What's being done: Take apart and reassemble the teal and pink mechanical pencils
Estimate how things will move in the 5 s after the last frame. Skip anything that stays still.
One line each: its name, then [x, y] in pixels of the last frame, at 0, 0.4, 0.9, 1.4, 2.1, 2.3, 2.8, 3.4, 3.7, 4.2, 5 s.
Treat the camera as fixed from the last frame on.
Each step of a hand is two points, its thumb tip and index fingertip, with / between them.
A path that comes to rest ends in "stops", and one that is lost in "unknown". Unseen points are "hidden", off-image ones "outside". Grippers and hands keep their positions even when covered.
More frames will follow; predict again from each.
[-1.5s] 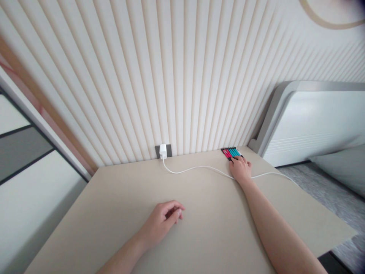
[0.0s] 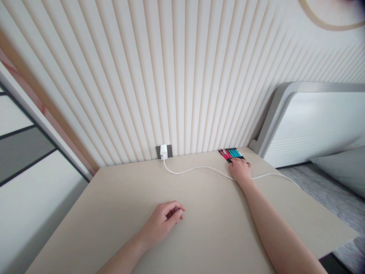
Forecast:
left hand: [183, 212]/[186, 214] [183, 212]/[186, 214] [183, 212]/[186, 214] [183, 212]/[186, 214] [183, 211]/[185, 214] [183, 212]/[185, 214] [183, 212]/[185, 215] [175, 206]/[177, 211] [169, 205]/[162, 218] stops
right hand: [232, 163]/[230, 160] [231, 162]/[228, 160] [232, 162]/[230, 161] [232, 161]/[231, 162] [233, 160]/[234, 160] [233, 159]/[234, 160] [230, 161]/[239, 156] [230, 158]/[232, 152] [204, 170]/[199, 165] [196, 181]/[189, 179] [234, 163]/[234, 162]

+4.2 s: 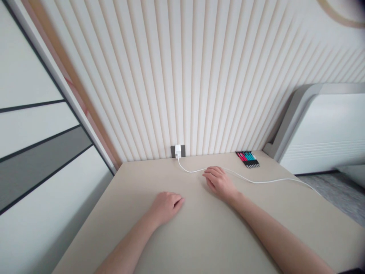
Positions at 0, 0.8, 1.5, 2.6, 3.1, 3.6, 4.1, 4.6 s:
pink mechanical pencil: [241, 158] [242, 159] [240, 158] [184, 194] stops
black pencil grip: [246, 164] [247, 164] hidden [193, 193] stops
left hand: [184, 199]/[178, 209] [184, 199]/[177, 209] [184, 200]/[178, 210] [188, 197]/[187, 196] [189, 202]/[187, 202] [189, 201]/[189, 198] [187, 199]/[187, 199] [187, 199]/[187, 200]
right hand: [208, 179]/[202, 177] [247, 166]/[247, 164] [246, 165]/[248, 167] [196, 189]/[200, 205] [196, 201]/[196, 202] [195, 199]/[193, 201] [196, 196]/[196, 202] [194, 199]/[194, 198]

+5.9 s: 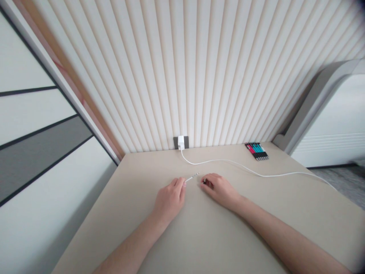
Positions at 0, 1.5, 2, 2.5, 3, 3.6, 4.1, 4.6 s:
pink mechanical pencil: [184, 183] hidden hidden [188, 193] [188, 194] [184, 195] [185, 191] [186, 191]
thin white lead tube: [189, 180] [191, 178] [191, 177] [206, 178] [189, 183] [186, 181] [188, 179] [187, 178]
small metal spring: [197, 174] [208, 173] hidden hidden hidden [209, 168] [204, 172] [198, 176]
left hand: [184, 184]/[184, 187] [182, 185]/[182, 190] [184, 185]/[180, 193] [191, 192]/[188, 197] [188, 192]/[191, 185] stops
right hand: [203, 185]/[202, 185] [211, 173]/[210, 175] [209, 175]/[205, 173] [206, 176]/[202, 174] [204, 182]/[194, 179] [212, 172]/[210, 170] [206, 172]/[207, 176] [204, 175]/[200, 172]

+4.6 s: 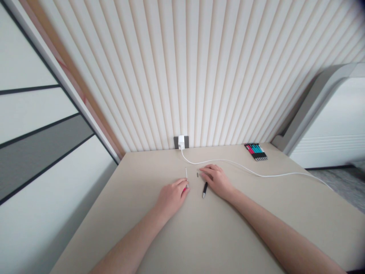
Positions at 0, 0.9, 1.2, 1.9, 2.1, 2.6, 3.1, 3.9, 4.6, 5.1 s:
black pencil grip: [205, 188] [206, 191] [200, 186] [200, 187] [199, 187] [200, 186] [211, 171] [209, 172] stops
silver pencil tip cone: [204, 196] [205, 197] [195, 189] [192, 188] [192, 188] [192, 189] [191, 188] [191, 186] [202, 174] [210, 166]
left hand: [187, 189]/[190, 185] [188, 189]/[191, 186] [193, 193]/[195, 188] [191, 190]/[192, 192] [191, 191]/[193, 192] [191, 190]/[189, 195] [191, 191]/[191, 193] [189, 190]/[191, 190] [193, 195]/[188, 200] [191, 192]/[191, 188]
right hand: [203, 174]/[199, 171] [210, 188]/[203, 189] [204, 187]/[199, 188] [198, 190]/[196, 188] [199, 190]/[196, 191] [200, 189]/[199, 188] [210, 173]/[209, 167] [208, 173]/[206, 170] [196, 197]/[192, 194] [213, 170]/[208, 167]

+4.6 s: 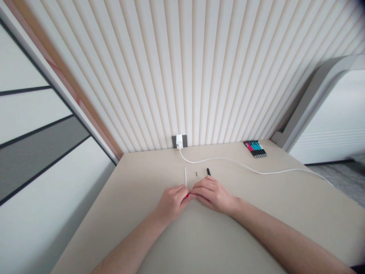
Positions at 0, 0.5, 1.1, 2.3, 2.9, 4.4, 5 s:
pink mechanical pencil: [188, 196] [186, 189] [180, 183] [194, 180] [197, 183] [207, 168] [208, 160]
silver pencil tip cone: [202, 174] [209, 166] [217, 169] hidden hidden hidden hidden
left hand: [193, 195]/[188, 201] [191, 193]/[191, 188] [186, 188]/[192, 184] [190, 186]/[191, 183] [195, 192]/[195, 190] [194, 189]/[195, 191] [191, 188]/[192, 188]
right hand: [196, 197]/[191, 194] [212, 169]/[207, 167] [217, 171]/[217, 170] [204, 175]/[203, 174] [206, 174]/[205, 175] [211, 167]/[210, 163] [212, 166]/[212, 162]

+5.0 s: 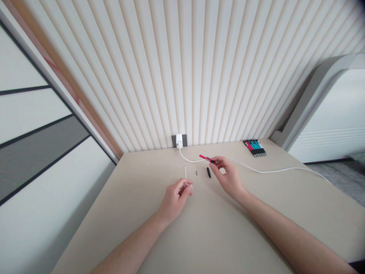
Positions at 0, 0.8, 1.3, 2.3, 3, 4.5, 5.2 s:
pink mechanical pencil: [208, 159] [188, 184] [184, 179] [167, 166] [160, 169] [156, 173] [156, 175]
small white pencil end piece: hidden hidden [194, 182] [196, 183] [193, 188] [167, 176] [167, 176]
left hand: [192, 187]/[192, 187] [190, 189]/[194, 181] [188, 184]/[189, 177] [168, 180]/[169, 165] [162, 179]/[164, 170] [155, 180]/[156, 174] [159, 171]/[155, 176]
right hand: [212, 165]/[211, 161] [197, 192]/[190, 188] [199, 183]/[196, 184] [200, 185]/[196, 187] [197, 191]/[193, 193] [239, 144]/[237, 144] [252, 152]/[253, 154]

